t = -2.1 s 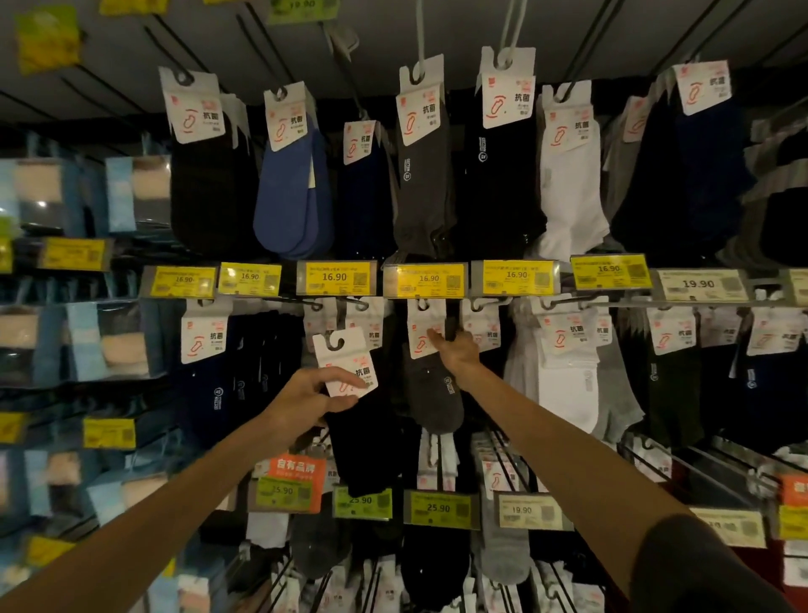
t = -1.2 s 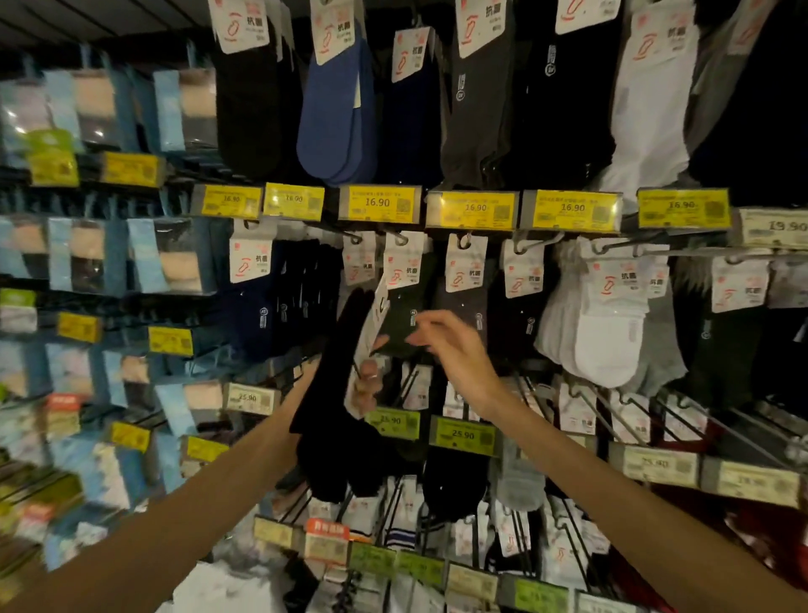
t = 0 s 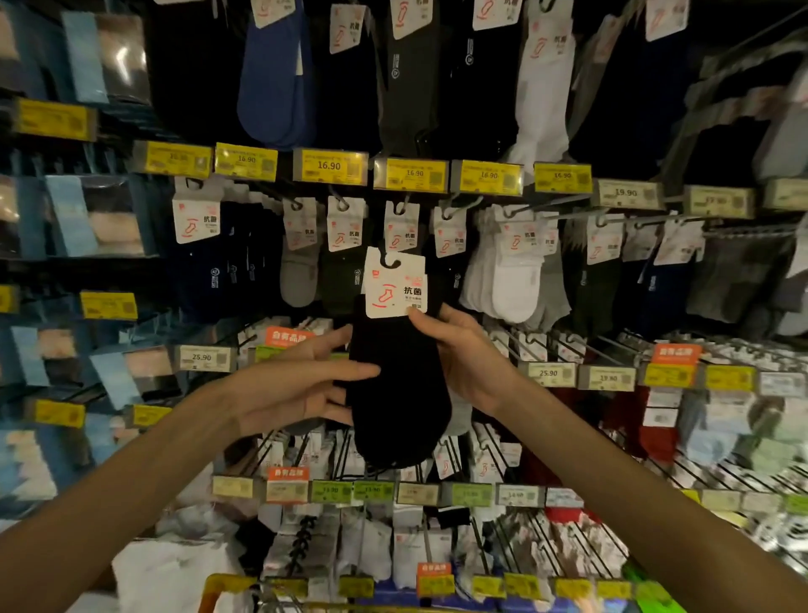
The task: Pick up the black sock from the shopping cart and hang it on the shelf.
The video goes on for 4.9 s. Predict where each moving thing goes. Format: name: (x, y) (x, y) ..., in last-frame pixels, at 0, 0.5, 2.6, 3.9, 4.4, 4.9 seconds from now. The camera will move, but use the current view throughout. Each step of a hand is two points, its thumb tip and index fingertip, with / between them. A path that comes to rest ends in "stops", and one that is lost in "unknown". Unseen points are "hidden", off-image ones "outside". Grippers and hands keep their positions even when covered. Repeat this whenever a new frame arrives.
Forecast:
black socks with white hang tag: (398, 367) (400, 385) (610, 285) (396, 453) (403, 443) (398, 429)
left hand: (379, 381)/(394, 332) (365, 413)/(400, 349) (591, 300)/(603, 231) (395, 409)/(396, 399) (403, 398)/(405, 388) (394, 392)/(388, 385)
right hand: (408, 314)/(392, 298) (424, 322)/(402, 306) (667, 200)/(593, 204) (408, 402)/(412, 396) (416, 386)/(414, 376) (415, 373)/(410, 379)

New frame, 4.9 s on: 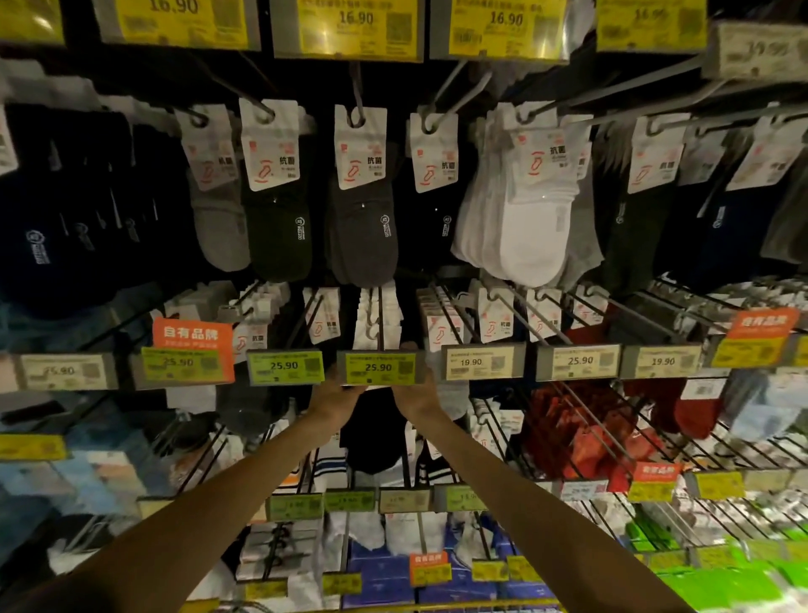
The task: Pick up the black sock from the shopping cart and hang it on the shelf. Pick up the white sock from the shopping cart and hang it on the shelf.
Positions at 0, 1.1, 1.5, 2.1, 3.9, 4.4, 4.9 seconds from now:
black socks with white hang tag: hidden outside outside outside hidden hidden (566, 535)
white socks with hang tag: hidden outside outside outside hidden hidden (717, 444)
left hand: (367, 381)/(360, 369) outside outside outside unknown
right hand: (392, 359)/(385, 369) outside outside outside unknown

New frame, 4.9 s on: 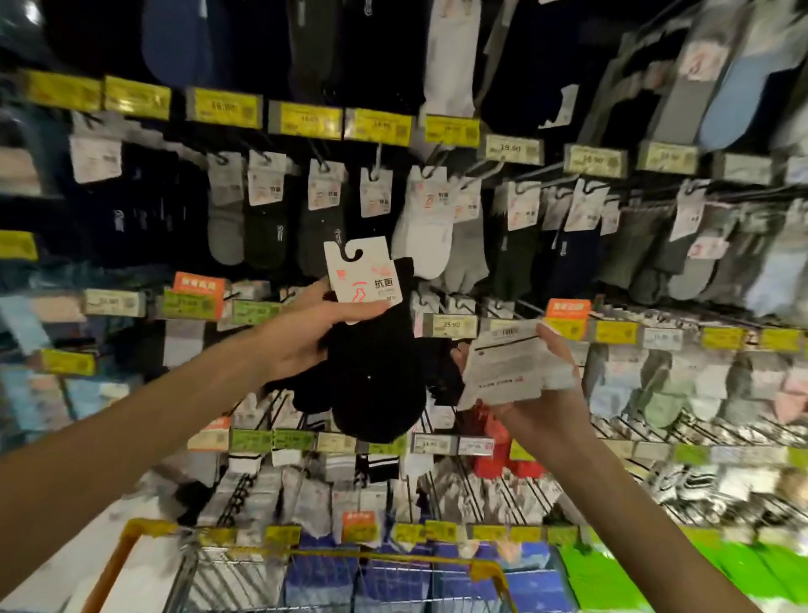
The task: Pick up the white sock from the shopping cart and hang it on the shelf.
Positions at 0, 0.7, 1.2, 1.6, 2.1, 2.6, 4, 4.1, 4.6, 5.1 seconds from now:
black socks with white hang tag: (374, 348) (362, 336) (309, 320) (298, 343) (365, 309) (382, 257) (320, 338) (311, 353) (291, 409) (302, 380)
white socks with hang tag: (515, 367) (441, 314) (385, 311) (361, 343) (428, 282) (439, 228) (428, 221) stops
left hand: (387, 311)/(384, 277) (392, 327)/(416, 292) (343, 240)/(351, 256) (346, 263)/(348, 286) (410, 233)/(408, 254) (422, 190)/(417, 204) (332, 305)/(288, 244) (323, 324)/(287, 270) (311, 384)/(310, 355) (315, 349)/(319, 341)
right hand: (508, 336)/(494, 336) (460, 300)/(428, 294) (450, 311)/(428, 335) (365, 294)/(377, 287) (434, 237)/(444, 231) (446, 180)/(455, 176) (378, 287)/(374, 279) (352, 309)/(349, 301) (319, 357)/(320, 371) (330, 338)/(325, 332)

